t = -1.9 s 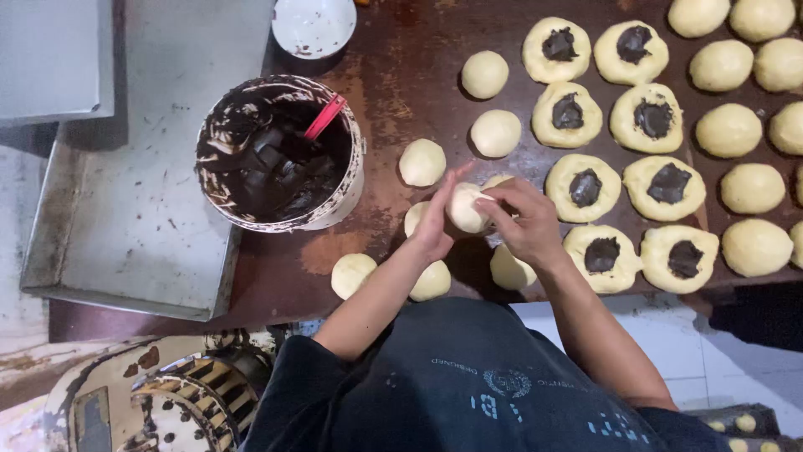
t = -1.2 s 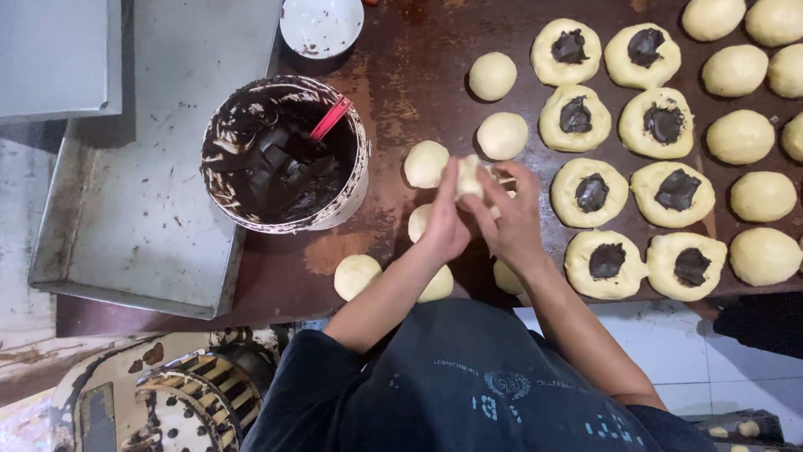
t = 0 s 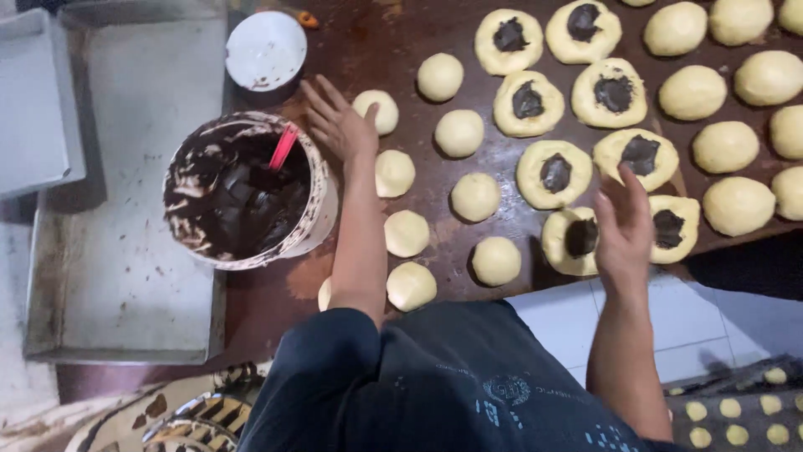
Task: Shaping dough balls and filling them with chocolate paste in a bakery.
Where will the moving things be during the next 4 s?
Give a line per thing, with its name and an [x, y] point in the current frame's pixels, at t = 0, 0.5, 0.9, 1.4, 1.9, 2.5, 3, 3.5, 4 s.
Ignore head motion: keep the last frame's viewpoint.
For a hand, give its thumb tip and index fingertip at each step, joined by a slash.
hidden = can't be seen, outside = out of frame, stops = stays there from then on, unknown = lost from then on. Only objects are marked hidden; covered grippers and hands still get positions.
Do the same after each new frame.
chocolate-filled dough piece: [573, 241] [573, 241] [591, 237] [589, 247] [479, 198] [450, 218] [506, 234] [564, 241] [544, 224]
left hand: [380, 108]/[323, 85] [508, 190]/[493, 134] [564, 268]/[586, 206] [578, 250]/[586, 235] [464, 174]/[497, 181] [445, 201]/[468, 205] [490, 210]/[503, 185] [566, 224]/[564, 204] [546, 205]/[555, 191]
right hand: [602, 199]/[624, 170] [596, 264]/[632, 218] [582, 270]/[618, 211] [598, 248]/[601, 237] [466, 228]/[492, 175] [450, 237]/[456, 214] [523, 245]/[525, 233] [584, 256]/[593, 231] [557, 231]/[576, 208]

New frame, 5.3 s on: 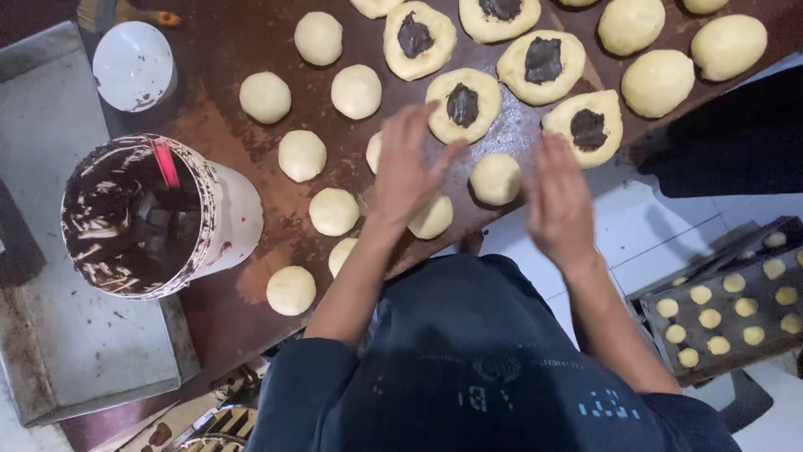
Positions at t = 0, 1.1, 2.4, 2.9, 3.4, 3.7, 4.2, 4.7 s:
chocolate-filled dough piece: [463, 105] [467, 114] [408, 197] [397, 188] [409, 195] [410, 189] [414, 183] [416, 175]
left hand: [467, 147]/[435, 103] [452, 162]/[449, 84] [400, 180]/[425, 177] [394, 175]/[407, 162] [403, 175]/[406, 150] [405, 173]/[415, 158] [386, 164]/[422, 150] [396, 162]/[407, 135]
right hand: [532, 175]/[542, 140] [464, 157]/[489, 63] [399, 221]/[400, 164] [396, 217]/[392, 180] [411, 206]/[412, 178] [413, 198]/[413, 165] [421, 177]/[421, 161] [420, 168]/[421, 159]

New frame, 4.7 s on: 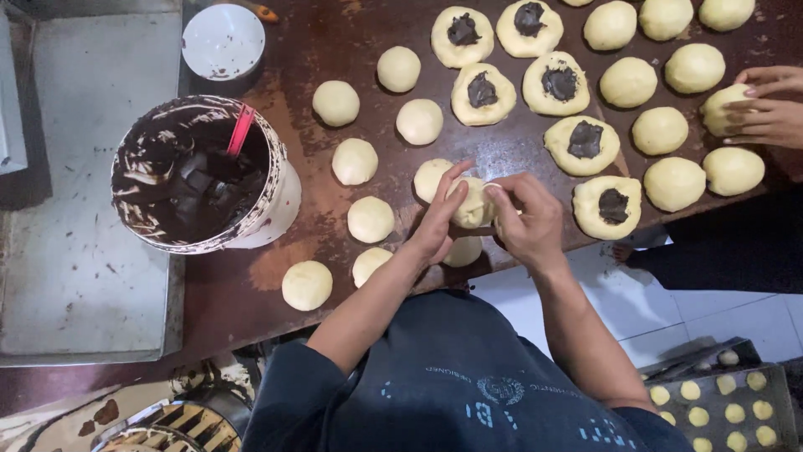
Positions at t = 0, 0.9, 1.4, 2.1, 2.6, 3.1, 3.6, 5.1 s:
chocolate-filled dough piece: [470, 202] [481, 190] [505, 169] [504, 165] [500, 154] stops
chocolate-filled dough piece: [483, 94] [483, 94] [483, 94] [483, 94] [488, 78] [487, 73] [509, 110] [442, 161]
left hand: [462, 184]/[472, 165] [486, 174]/[480, 170] [513, 161]/[511, 158] [494, 194]/[496, 120] [471, 125]/[462, 49] [484, 89]/[485, 63] [468, 35]/[477, 7] [438, 147]/[440, 125]
right hand: [488, 193]/[490, 186] [491, 195]/[495, 176] [525, 162]/[523, 158] [519, 163]/[518, 154] [494, 123]/[512, 54] [489, 87]/[498, 62] [531, 107]/[534, 97] [446, 161]/[456, 146]

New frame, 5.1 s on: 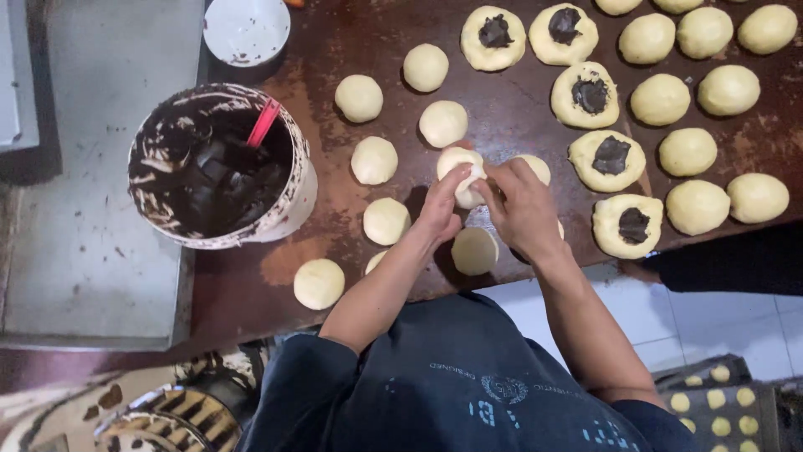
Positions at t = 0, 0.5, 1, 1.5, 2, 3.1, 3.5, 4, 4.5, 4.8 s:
chocolate-filled dough piece: [468, 185] [467, 175] [494, 171] [481, 175] [480, 176] [529, 113] [507, 105] stops
chocolate-filled dough piece: [493, 38] [493, 38] [493, 38] [493, 38] [493, 38] [493, 38] [493, 38] [493, 38] [492, 16] [484, 22]
left hand: [465, 170]/[467, 146] [468, 161]/[475, 153] [484, 151]/[493, 145] [465, 136]/[495, 148] [476, 157]/[490, 148] [534, 109]/[524, 92] [481, 87]/[447, 48] [476, 38]/outside [476, 52]/outside [478, 37]/[487, 4]
right hand: [475, 188]/[486, 174] [468, 183]/[496, 145] [507, 173]/[525, 150] [511, 192]/[522, 145] [502, 190]/[518, 153] [554, 100]/[571, 71] [531, 95]/[545, 67] [517, 52]/[521, 15] [501, 50]/outside [492, 40]/[495, 14]

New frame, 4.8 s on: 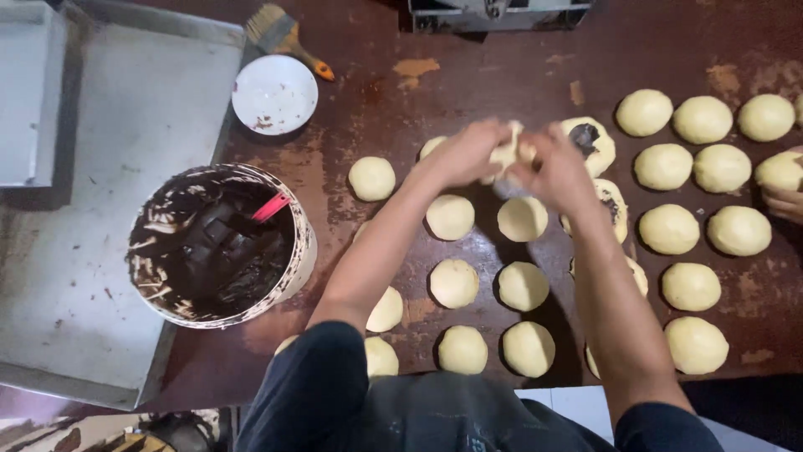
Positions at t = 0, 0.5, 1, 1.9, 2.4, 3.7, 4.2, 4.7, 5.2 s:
chocolate-filled dough piece: [507, 152] [455, 287] [422, 308] [415, 305] [422, 281] [436, 289] [448, 273] [485, 269] [507, 165]
left hand: [498, 169]/[512, 142] [431, 241]/[470, 261] [425, 283]/[447, 280] [386, 289]/[412, 263] [420, 270]/[430, 258] [420, 267]/[449, 267] [407, 262]/[449, 247] [483, 282]/[484, 261] [508, 174]/[487, 142]
right hand: [512, 174]/[518, 151] [473, 290]/[470, 282] [424, 341]/[430, 302] [424, 321]/[425, 308] [428, 300]/[437, 286] [445, 307]/[458, 255] [446, 327]/[470, 280] [499, 273]/[511, 249] [640, 341]/[667, 321]

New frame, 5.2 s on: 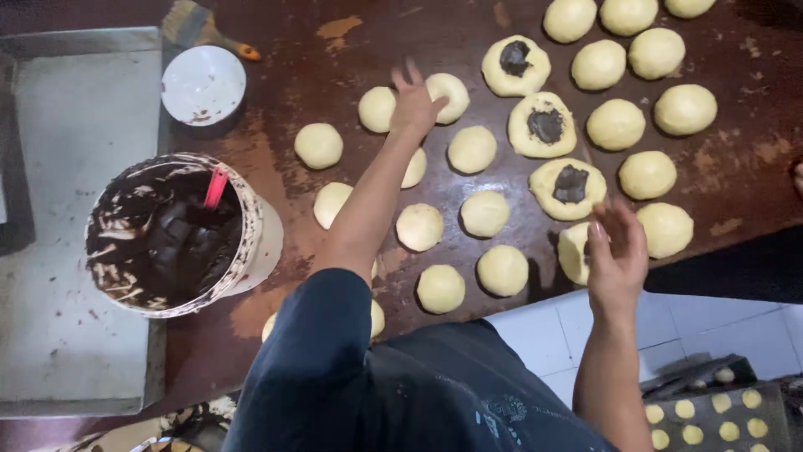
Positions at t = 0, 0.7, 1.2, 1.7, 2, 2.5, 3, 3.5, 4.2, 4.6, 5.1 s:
chocolate-filled dough piece: [578, 252] [578, 252] [601, 250] [551, 244] [468, 233] [450, 251] [426, 234] [449, 239] [454, 241] [454, 228] [470, 234]
left hand: [451, 109]/[423, 81] [570, 297]/[580, 224] [588, 267]/[607, 245] [516, 218]/[528, 167] [457, 202]/[493, 214] [432, 226]/[473, 208] [418, 220]/[431, 212] [438, 213]/[456, 218] [452, 229]/[462, 218] [453, 218]/[457, 201] [463, 218]/[485, 209]
right hand: [595, 228]/[615, 204] [591, 309]/[643, 251] [590, 265]/[609, 241] [577, 258]/[581, 251] [463, 283]/[478, 235] [457, 258]/[458, 240] [431, 246]/[446, 237] [454, 252]/[460, 234] [460, 252]/[472, 218] [479, 244]/[487, 209] [484, 229]/[504, 204]

